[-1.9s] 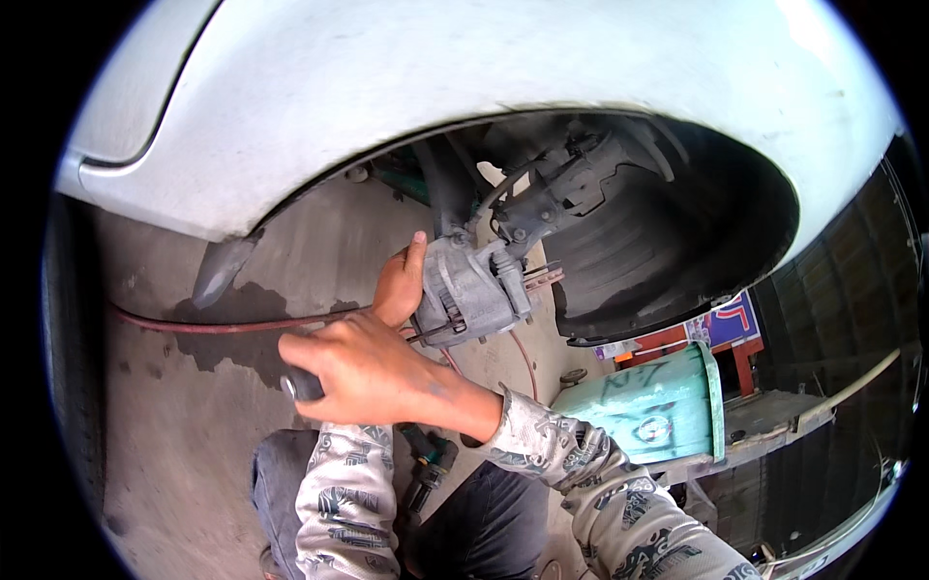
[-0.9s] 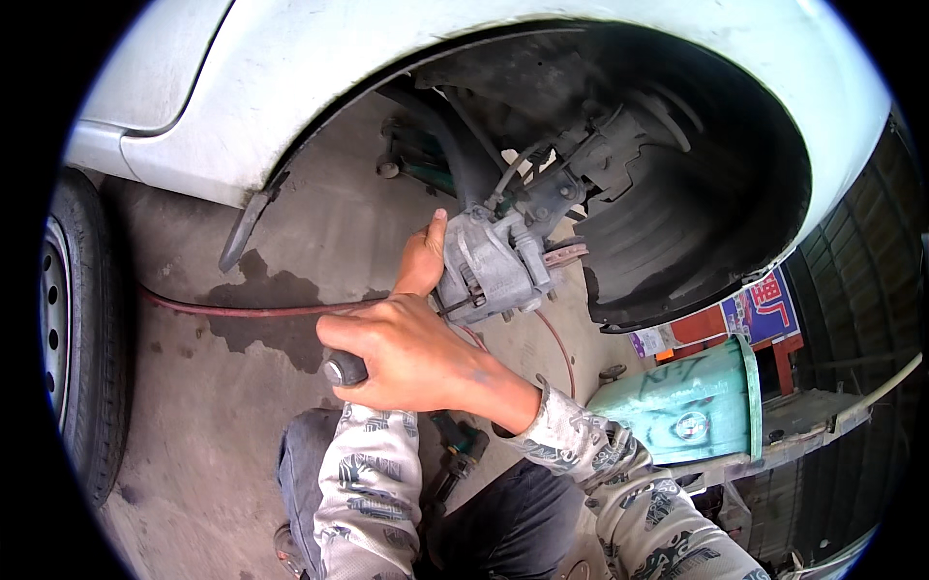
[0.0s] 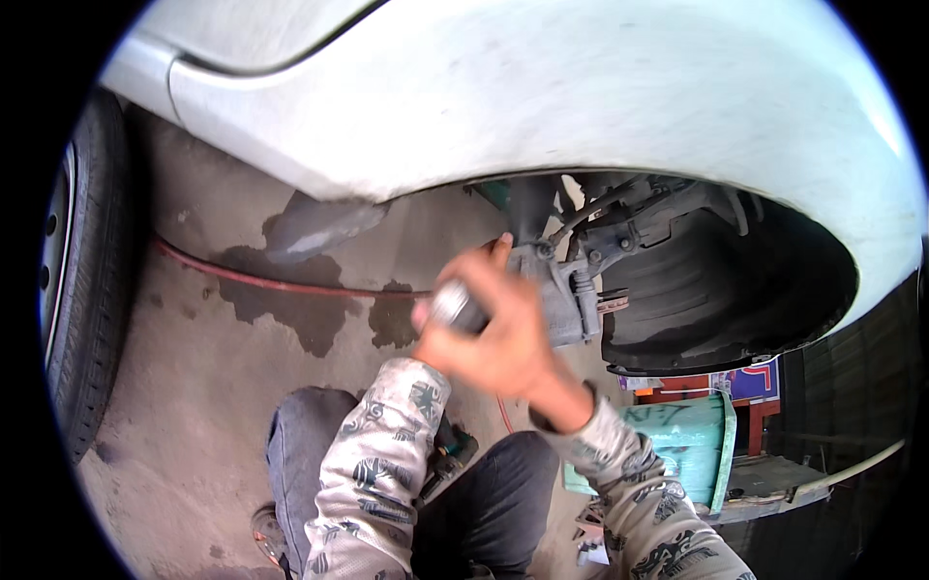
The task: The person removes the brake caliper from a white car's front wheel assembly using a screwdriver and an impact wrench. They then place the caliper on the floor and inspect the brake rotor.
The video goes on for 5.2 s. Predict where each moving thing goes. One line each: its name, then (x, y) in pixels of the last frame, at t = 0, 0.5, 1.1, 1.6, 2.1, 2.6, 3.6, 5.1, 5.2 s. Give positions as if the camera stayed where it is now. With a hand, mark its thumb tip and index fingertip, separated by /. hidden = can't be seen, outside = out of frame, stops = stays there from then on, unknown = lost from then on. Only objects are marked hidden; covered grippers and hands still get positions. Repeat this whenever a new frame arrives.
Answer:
screwdriver with dark green handle: (467, 307) (517, 424) (478, 402) (504, 429) (505, 426) (505, 420) (492, 419) (450, 403) (450, 409)
gray metal brake caliper: (552, 293) (544, 301) (539, 301) (542, 299) (544, 303) (541, 297) (532, 295) (554, 294) (548, 293)
left hand: (507, 246)/(510, 247) (511, 239)/(507, 251) (503, 237)/(505, 245) (505, 235)/(505, 242) (507, 236)/(502, 248) (506, 235)/(502, 245) (493, 230)/(489, 247) (507, 233)/(509, 247) (502, 233)/(506, 247)
right hand: (426, 324)/(449, 301) (467, 474)/(488, 462) (422, 448)/(441, 446) (463, 471)/(483, 470) (464, 475)/(484, 472) (459, 464)/(475, 466) (454, 469)/(472, 466) (408, 405)/(433, 390) (407, 409)/(431, 395)

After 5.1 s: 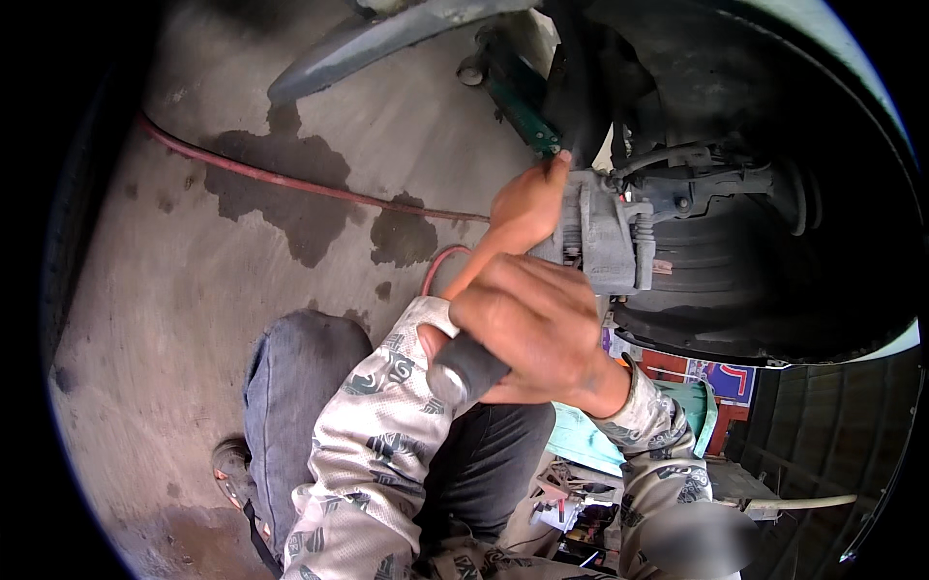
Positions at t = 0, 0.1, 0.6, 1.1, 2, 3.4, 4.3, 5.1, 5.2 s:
screwdriver with dark green handle: (491, 345) (486, 353) (538, 368) (473, 338) (623, 169) (512, 277) (514, 284) (458, 276) (456, 330)
gray metal brake caliper: (598, 232) (591, 230) (586, 230) (585, 235) (581, 239) (556, 193) (556, 193) (589, 233) (587, 233)
left hand: (563, 151)/(554, 170) (556, 149)/(551, 169) (559, 150)/(550, 165) (564, 153)/(548, 173) (563, 153)/(557, 165) (530, 123)/(521, 140) (535, 123)/(524, 141) (556, 157)/(549, 178) (554, 157)/(546, 177)
right hand: (427, 340)/(469, 324) (423, 346)/(463, 331) (466, 421)/(500, 417) (418, 344)/(455, 326) (578, 99)/(588, 112) (397, 344)/(453, 300) (413, 354)/(460, 311) (328, 328)/(419, 278) (338, 375)/(423, 325)

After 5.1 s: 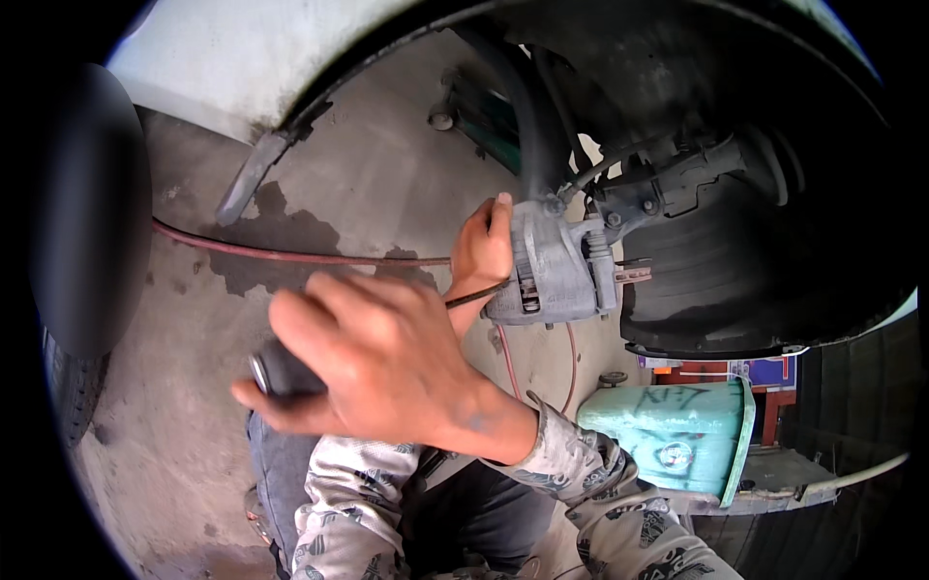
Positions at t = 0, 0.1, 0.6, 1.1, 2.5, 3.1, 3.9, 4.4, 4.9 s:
screwdriver with dark green handle: (370, 333) (376, 376) (450, 411) (465, 418) (433, 366) (413, 353) (437, 355) (446, 381) (422, 348)
gray metal brake caliper: (552, 261) (548, 262) (547, 267) (548, 260) (550, 266) (540, 260) (536, 261) (529, 268) (533, 271)
left hand: (501, 196)/(507, 216) (498, 197)/(502, 216) (500, 200)/(506, 213) (500, 196)/(503, 207) (505, 198)/(509, 211) (406, 375)/(388, 372) (449, 384)/(416, 403) (467, 417)/(439, 428) (424, 389)/(387, 405)
right hand: (281, 381)/(335, 339) (293, 414)/(346, 374) (386, 492)/(420, 457) (406, 494)/(435, 457) (356, 431)/(389, 385) (487, 376)/(503, 313) (585, 223)/(581, 215) (578, 227)/(579, 218) (569, 237)/(577, 220)

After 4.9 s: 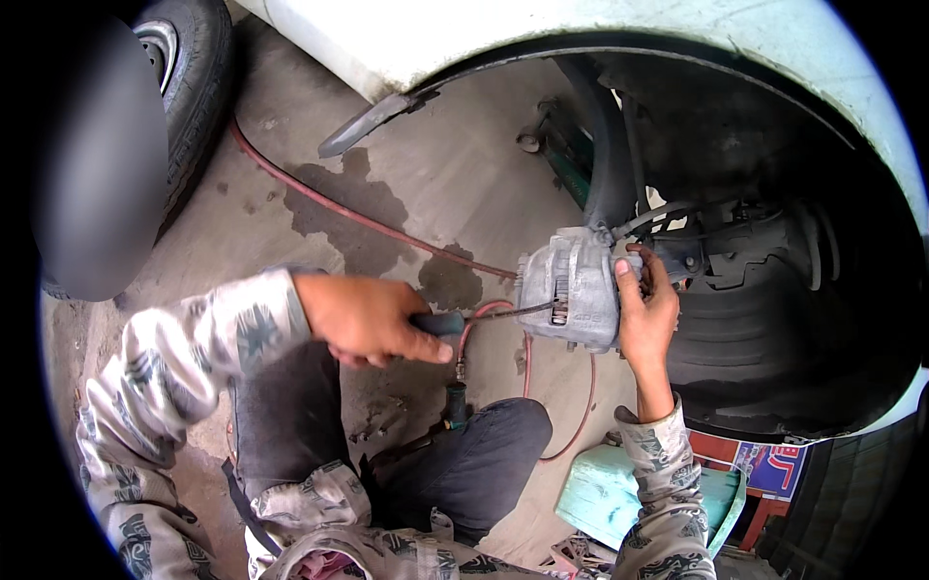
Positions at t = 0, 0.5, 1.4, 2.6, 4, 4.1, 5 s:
screwdriver with dark green handle: (453, 322) (455, 321) (470, 364) (476, 366) (471, 347) (471, 347) (474, 357)
left hand: (443, 357)/(403, 364) (461, 355)/(424, 367) (477, 387)/(439, 401) (488, 381)/(456, 400) (481, 374)/(456, 393) (481, 374)/(452, 395) (485, 382)/(462, 403)
right hand: (616, 266)/(628, 254) (621, 267)/(634, 255) (627, 263)/(635, 253) (629, 262)/(635, 252) (627, 258)/(632, 252) (629, 257)/(633, 252) (645, 257)/(632, 252)

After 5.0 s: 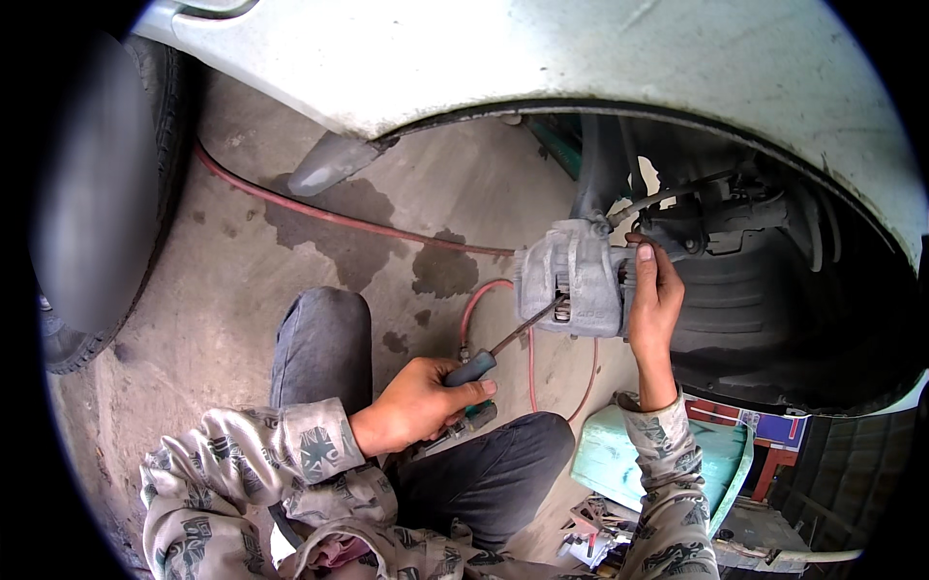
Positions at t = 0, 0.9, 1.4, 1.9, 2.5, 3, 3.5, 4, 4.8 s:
screwdriver with dark green handle: (482, 362) (480, 361) (480, 342) (484, 357) (487, 369) (491, 368) (490, 371) stops
left hand: (494, 387)/(474, 407) (492, 381)/(465, 403) (492, 369)/(459, 388) (492, 392)/(478, 404) (494, 397)/(481, 412) (499, 398)/(482, 414) stops
right hand: (644, 248)/(631, 241) (640, 252)/(630, 244) (624, 249)/(632, 237) (627, 249)/(629, 238) (630, 251)/(631, 240) stops

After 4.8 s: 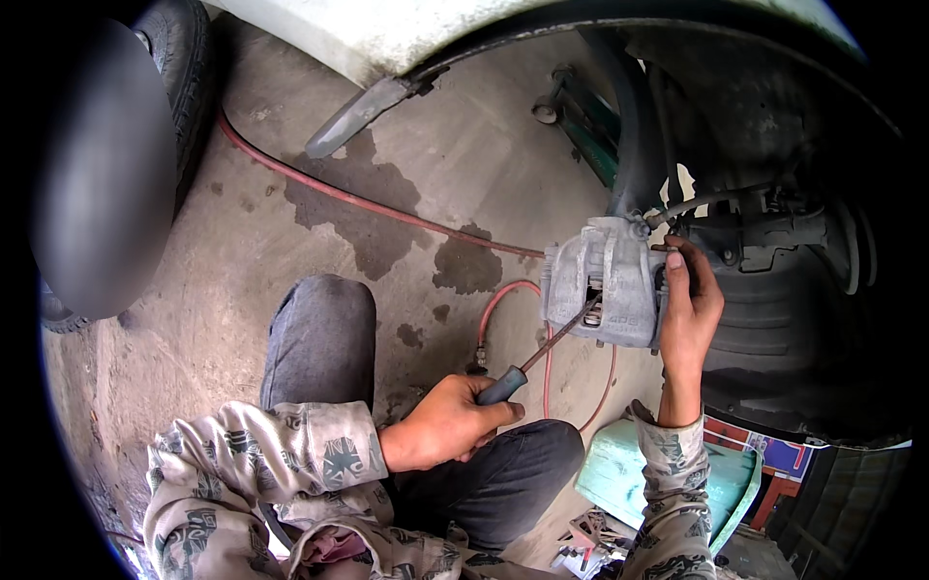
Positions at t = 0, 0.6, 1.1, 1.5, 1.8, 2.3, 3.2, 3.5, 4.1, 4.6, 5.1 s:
screwdriver with dark green handle: (512, 380) (513, 380) (512, 372) (504, 331) (510, 337) (522, 350) (522, 363) stops
left hand: (521, 410)/(500, 426) (524, 409)/(503, 425) (525, 399)/(500, 418) (521, 363)/(489, 379) (525, 368)/(492, 385) (542, 374)/(511, 389) (540, 390)/(513, 403) stops

